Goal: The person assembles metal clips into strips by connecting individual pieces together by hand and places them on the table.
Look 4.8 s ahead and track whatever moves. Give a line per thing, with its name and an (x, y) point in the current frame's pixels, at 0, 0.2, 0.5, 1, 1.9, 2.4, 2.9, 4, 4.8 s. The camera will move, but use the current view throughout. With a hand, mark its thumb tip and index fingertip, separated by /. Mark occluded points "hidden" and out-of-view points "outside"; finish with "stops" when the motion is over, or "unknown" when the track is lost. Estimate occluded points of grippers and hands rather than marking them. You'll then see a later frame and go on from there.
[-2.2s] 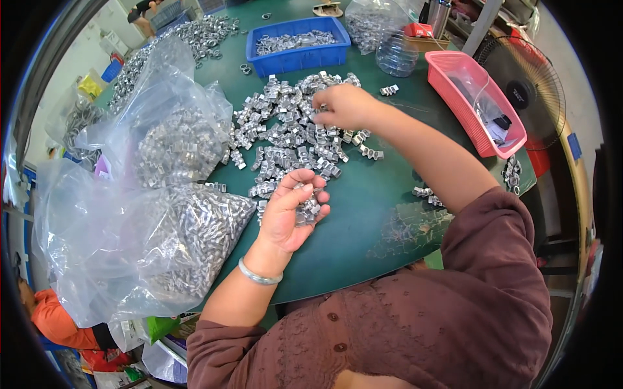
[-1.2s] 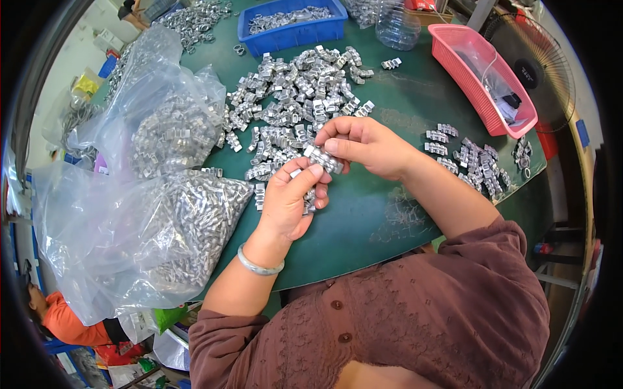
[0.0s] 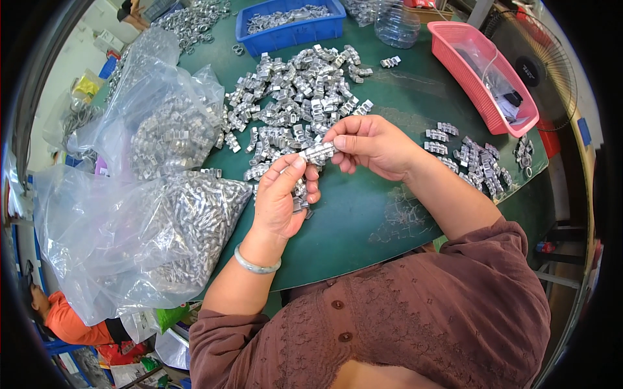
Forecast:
handful of metal clips: (300, 194) (300, 193) (300, 192) (299, 191) (295, 181) (303, 191) (308, 198) (299, 193) (299, 192)
silver clip strip: hidden hidden hidden hidden (348, 108) (320, 147) (321, 163) (319, 153) (317, 154)
left hand: (295, 159)/(303, 160) (294, 158)/(301, 159) (294, 156)/(302, 159) (296, 158)/(299, 139) (281, 154)/(291, 145) (297, 155)/(303, 152) (310, 164)/(317, 160) (296, 156)/(304, 156) (295, 156)/(302, 155)
right hand: (338, 140)/(327, 141) (339, 138)/(329, 139) (338, 140)/(327, 141) (336, 155)/(326, 135) (348, 135)/(346, 123) (339, 149)/(334, 149) (331, 149)/(329, 154) (337, 137)/(329, 136) (337, 140)/(331, 138)

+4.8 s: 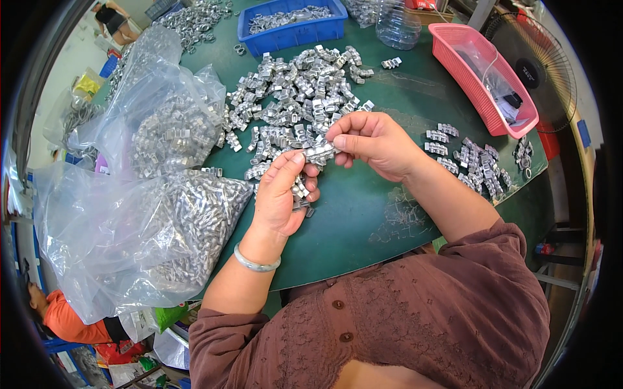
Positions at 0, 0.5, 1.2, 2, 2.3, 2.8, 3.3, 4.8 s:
handful of metal clips: (300, 192) (300, 192) (306, 194) (308, 196) (314, 202) (310, 199) (308, 198) (308, 194)
silver clip strip: (319, 153) (319, 157) (441, 135) (449, 130) stops
silver clip strip: hidden hidden (375, 131) (377, 131) (338, 154) (336, 156) (332, 157) (316, 168)
left hand: (297, 156)/(303, 155) (298, 156)/(303, 162) (305, 160)/(317, 162) (310, 164)/(321, 162) (320, 167)/(329, 165) (312, 163)/(319, 162) (311, 162)/(318, 165) (297, 160)/(317, 149)
right hand: (338, 139)/(332, 138) (334, 153)/(327, 147) (443, 142)/(442, 129) (369, 138)/(371, 127) (355, 152)/(350, 136) (355, 154)/(348, 140) (351, 153)/(344, 142) (378, 116)/(363, 99)

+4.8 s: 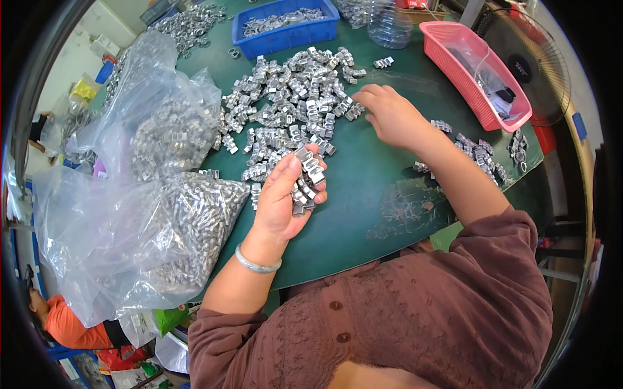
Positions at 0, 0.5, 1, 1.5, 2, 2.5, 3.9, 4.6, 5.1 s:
handful of metal clips: (304, 193) (302, 194) (314, 208) (310, 198) (307, 198) (315, 209) (305, 196) (309, 199) (311, 206)
silver clip strip: (355, 111) (354, 122) (333, 174) (343, 188) (352, 189) (349, 177) (328, 160) (331, 165) (342, 173)
left hand: (293, 159)/(312, 148) (295, 162)/(312, 147) (319, 175)/(333, 176) (310, 164)/(316, 163) (315, 168)/(319, 158) (324, 175)/(333, 172) (304, 162)/(311, 167) (310, 167)/(313, 162) (315, 171)/(321, 170)
right hand: (371, 115)/(356, 99) (364, 122)/(358, 111) (333, 165)/(318, 156) (332, 167)/(319, 155) (360, 193)/(348, 177) (345, 178)/(331, 171) (347, 157)/(335, 148) (339, 168)/(333, 161) (353, 179)/(348, 167)

